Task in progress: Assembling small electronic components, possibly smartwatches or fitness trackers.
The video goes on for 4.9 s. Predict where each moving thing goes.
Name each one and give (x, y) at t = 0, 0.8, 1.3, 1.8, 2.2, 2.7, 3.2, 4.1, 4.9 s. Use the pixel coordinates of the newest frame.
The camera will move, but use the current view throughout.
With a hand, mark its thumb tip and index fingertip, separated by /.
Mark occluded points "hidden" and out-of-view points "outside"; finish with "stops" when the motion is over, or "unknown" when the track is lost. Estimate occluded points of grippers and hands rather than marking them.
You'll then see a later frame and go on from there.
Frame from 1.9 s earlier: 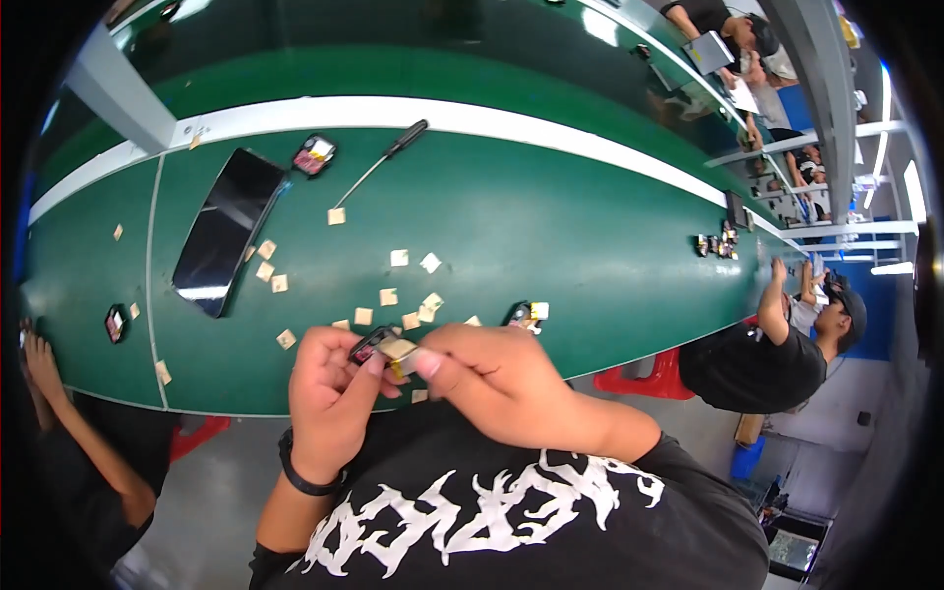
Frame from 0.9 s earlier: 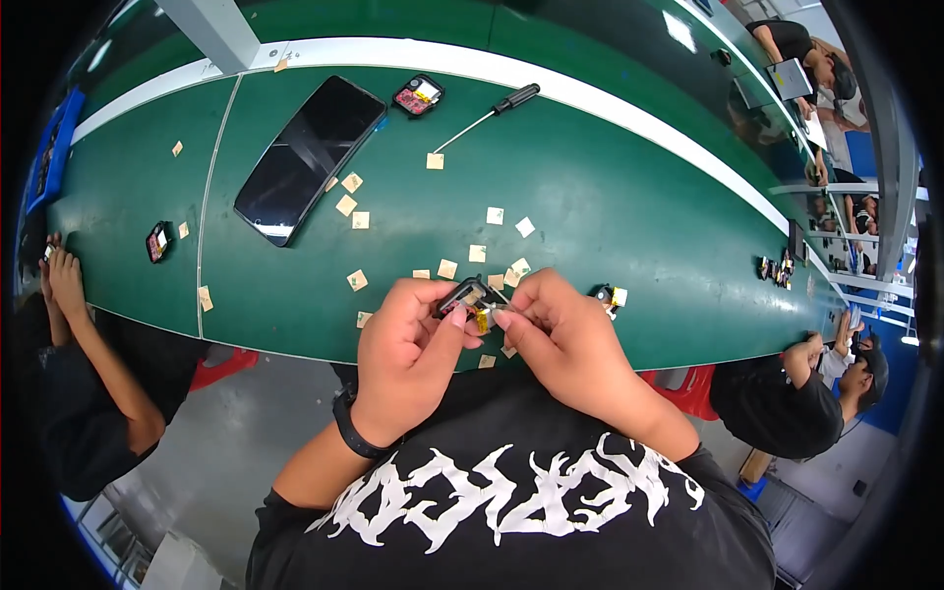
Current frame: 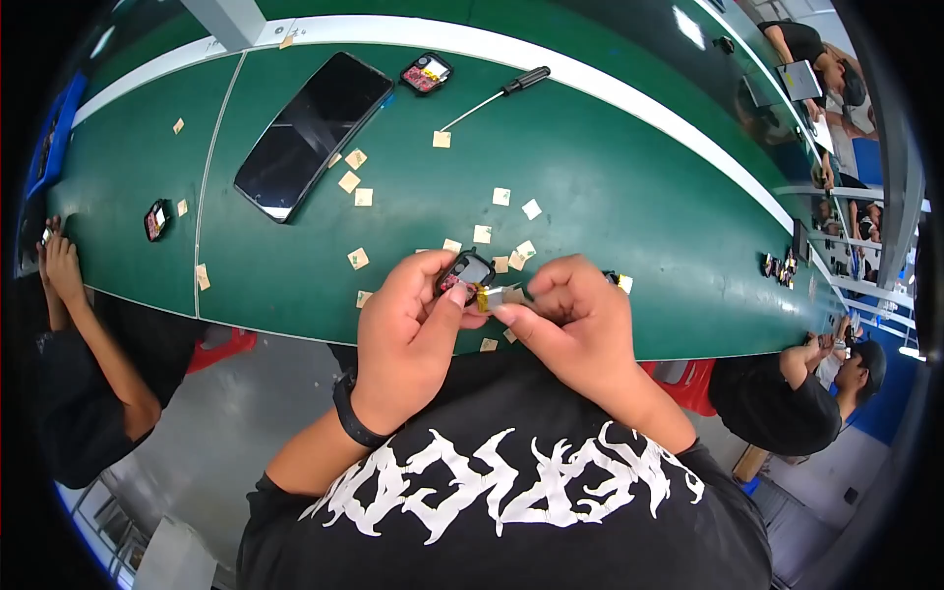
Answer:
black smartwatch case with red circuit board: (466, 276) (470, 280) (469, 279) (472, 289) (441, 283) (166, 207) (174, 189) (151, 198) (151, 198)
black smartwatch case with red circuit board: hidden hidden hidden hidden (572, 327) (574, 319) (577, 317) (475, 325) (447, 275)
metal tweezers: (533, 299) (515, 285) (523, 281) (524, 256) (624, 280) (604, 332) (581, 336) (520, 349) (521, 309)
left hand: (459, 285)/(464, 259) (468, 290)/(477, 273) (468, 293)/(480, 266) (466, 301)/(485, 282) (445, 287)/(457, 264) (170, 203)/(170, 193) (172, 196)/(177, 179) (438, 323)/(445, 248) (446, 294)/(450, 248)
right hand: (508, 309)/(532, 293) (502, 291)/(496, 284) (490, 293)/(490, 277) (485, 285)/(516, 280) (572, 305)/(581, 265) (593, 350)/(596, 285) (588, 347)/(569, 306) (491, 348)/(479, 295) (496, 317)/(497, 290)

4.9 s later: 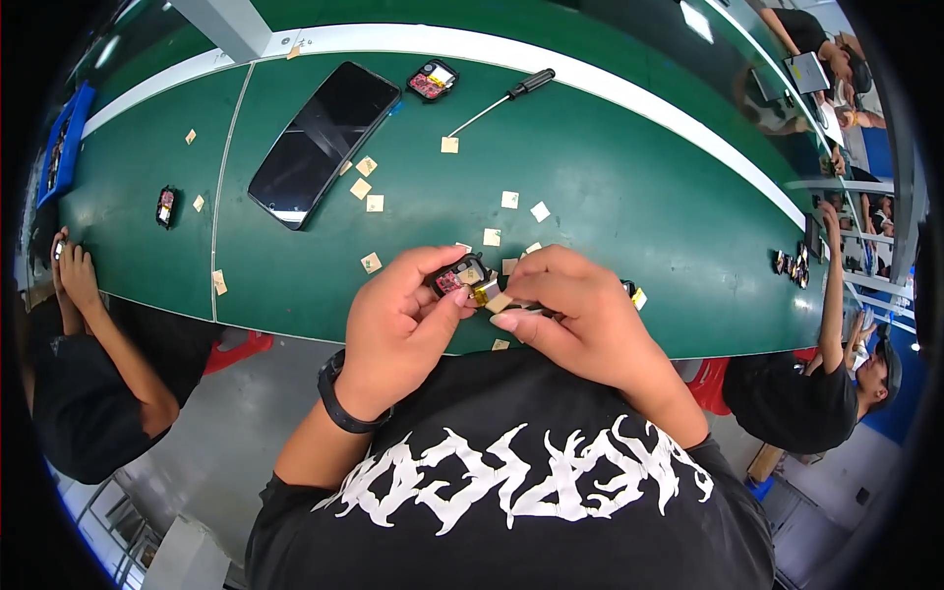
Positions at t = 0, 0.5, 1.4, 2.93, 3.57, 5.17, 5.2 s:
metal tweezers: (531, 310) (502, 285) (509, 293) (509, 279) (514, 276) hidden hidden
left hand: (458, 295)/(461, 251) (457, 301)/(459, 274) (462, 294)/(451, 263) (456, 296)/(451, 269) (450, 295)/(444, 265) (458, 305)/(467, 263) (459, 306)/(467, 265)
right hand: (507, 318)/(508, 291) (511, 288)/(551, 327) (514, 309)/(523, 313) (488, 297)/(505, 295) (491, 305)/(493, 294) (473, 280)/(479, 274) (476, 280)/(483, 274)

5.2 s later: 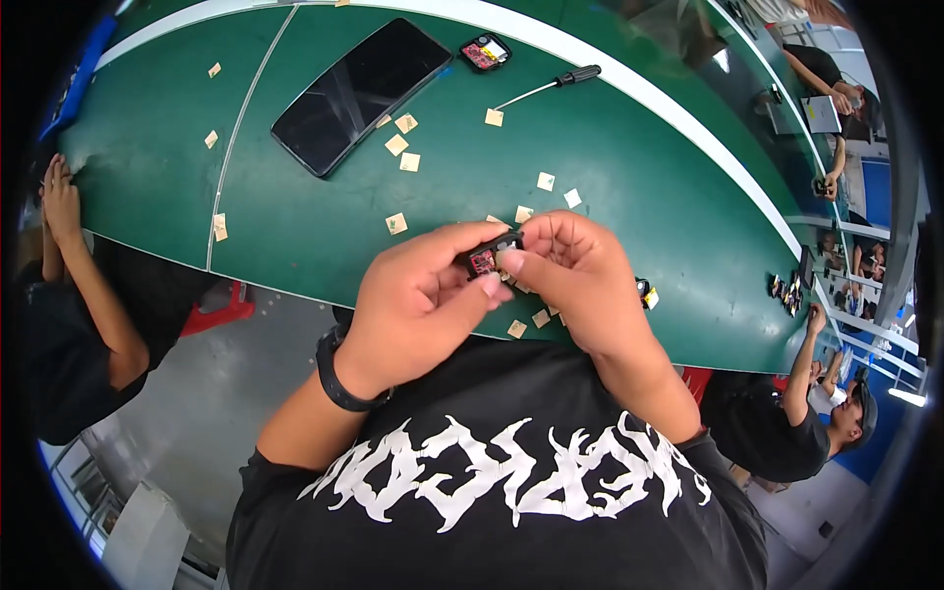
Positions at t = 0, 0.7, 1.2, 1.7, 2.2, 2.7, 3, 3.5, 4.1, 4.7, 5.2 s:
black smartwatch case with red circuit board: (493, 257) (536, 317) (541, 316) (537, 305) (453, 225) (185, 123) (185, 123) (185, 123) (185, 123) (185, 123) hidden
black smartwatch case with red circuit board: (643, 294) (643, 294) (643, 294) (643, 294) (643, 294) (639, 293) (554, 305) (509, 267) (509, 260) (510, 255) (503, 251)
metal tweezers: hidden (586, 311) (589, 317) (605, 332) (659, 288) (650, 302) (583, 330) (582, 261) (564, 277) (542, 271) (549, 264)
square tan adhesive backing paper: hidden (596, 297) (592, 304) (592, 321) (657, 269) (640, 282) (558, 321) (512, 224) (449, 107) stops
left hand: (485, 281)/(499, 239) (486, 333)/(527, 287) (474, 342)/(534, 286) (469, 329)/(533, 274) (392, 253)/(410, 197) (169, 155)/(162, 144) (527, 326)/(530, 261) (502, 286)/(513, 245) (502, 280)/(514, 246) (501, 271)/(515, 239) (502, 265)/(518, 244)
right hand: (505, 257)/(512, 251) (537, 328)/(553, 309) (545, 329)/(558, 308) (545, 337)/(562, 309) (625, 294)/(647, 250) (613, 314)/(644, 273) (540, 344)/(560, 275) (583, 284)/(571, 256) (561, 289)/(565, 285) (532, 284)/(544, 285) (527, 275)/(548, 280)

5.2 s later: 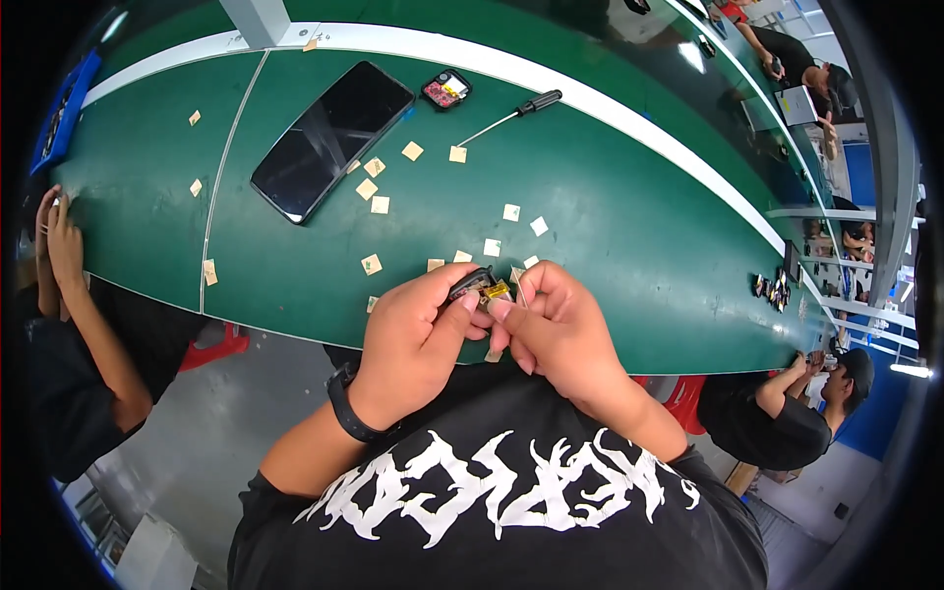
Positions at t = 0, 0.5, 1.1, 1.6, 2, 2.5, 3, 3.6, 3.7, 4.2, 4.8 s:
black smartwatch case with red circuit board: (470, 285) (468, 286) (468, 290) (472, 294) (476, 292) (468, 294) (465, 295) (470, 307) (476, 305) stops
metal tweezers: (519, 292) (522, 279) (535, 315) (536, 313) (534, 306) (532, 278) (524, 279) (515, 300) (516, 298) (567, 340) (501, 338)
left hand: (473, 297)/(488, 275) (468, 299)/(481, 272) (475, 308)/(485, 277) (473, 303)/(486, 284) (473, 308)/(492, 275) (466, 315)/(488, 282) (461, 312)/(484, 279) (467, 325)/(473, 293) (467, 323)/(476, 291) (456, 308)/(486, 281) (468, 320)/(493, 281)
right hand: (499, 304)/(519, 307) (501, 302)/(508, 286) (499, 321)/(495, 298) (501, 317)/(508, 306) (494, 306)/(494, 300) (479, 295)/(488, 286) (478, 293)/(488, 289) (484, 317)/(503, 314) (487, 316)/(504, 311) (538, 346)/(569, 341) (533, 345)/(527, 326)

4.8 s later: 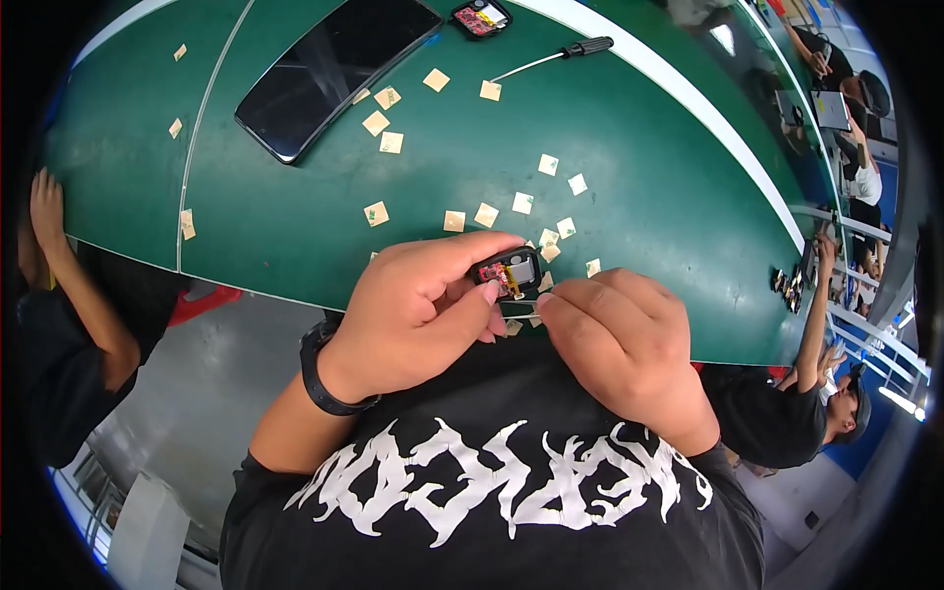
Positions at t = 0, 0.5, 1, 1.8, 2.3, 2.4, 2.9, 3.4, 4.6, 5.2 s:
black smartwatch case with red circuit board: (506, 273) (507, 270) (510, 282) (511, 286) (513, 283) (512, 282) (512, 292) (515, 300) (516, 287) (524, 290)
metal tweezers: (525, 310) (535, 303) (528, 311) (524, 318) (525, 313) (525, 312) (520, 321) (519, 332) (525, 315) (518, 306)
left hand: (488, 287)/(520, 242) (488, 287)/(520, 246) (488, 294)/(523, 253) (490, 293)/(524, 261) (489, 290)/(523, 255) (490, 290)/(523, 255) (489, 296)/(525, 262) (485, 301)/(532, 264) (472, 300)/(523, 250) (473, 304)/(544, 257)
right hand: (560, 320)/(557, 299) (576, 318)/(573, 293) (568, 319)/(563, 303) (565, 328)/(559, 304) (567, 331)/(557, 302) (569, 332)/(559, 302) (559, 330)/(556, 315) (558, 335)/(556, 323) (564, 329)/(557, 311) (558, 330)/(551, 314)

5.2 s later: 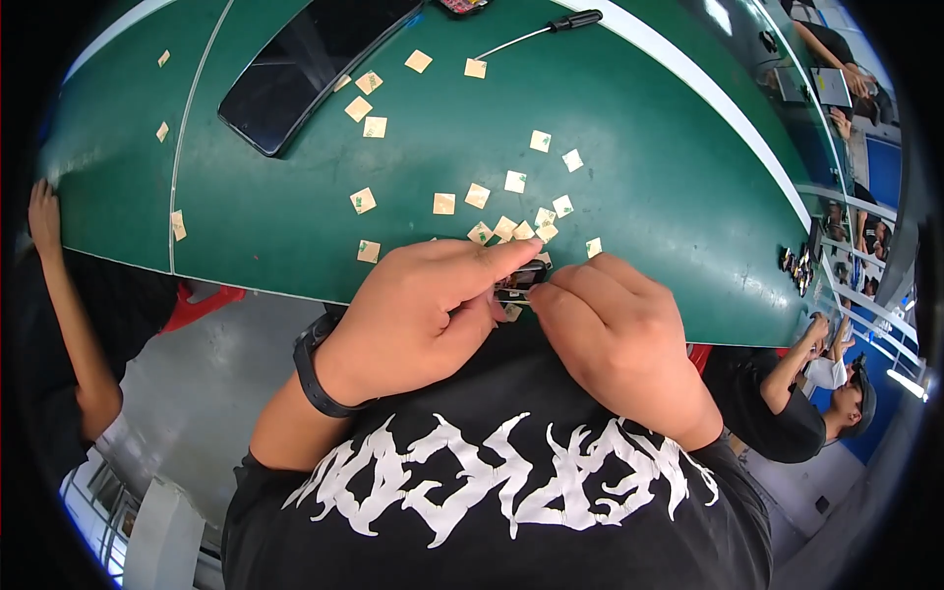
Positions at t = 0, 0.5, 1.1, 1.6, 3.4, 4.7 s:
black smartwatch case with red circuit board: (519, 280) (404, 259) (98, 159) (73, 156) hidden hidden
metal tweezers: (518, 295) (596, 255) (571, 201) hidden hidden hidden
pile of black smartwatch cases: (797, 268) (797, 268) (797, 268) (797, 268) (769, 236) (691, 197)
left hand: (471, 294)/(544, 243) (384, 263)/(395, 210) (103, 167)/(89, 171) (297, 247)/(296, 223) (320, 207)/(305, 193) (367, 233)/(363, 196)
right hand: (561, 319)/(553, 302) (604, 270)/(612, 259) (561, 204)/(575, 177) (772, 235)/(772, 230) (781, 227)/(786, 210) (693, 157)/(701, 132)

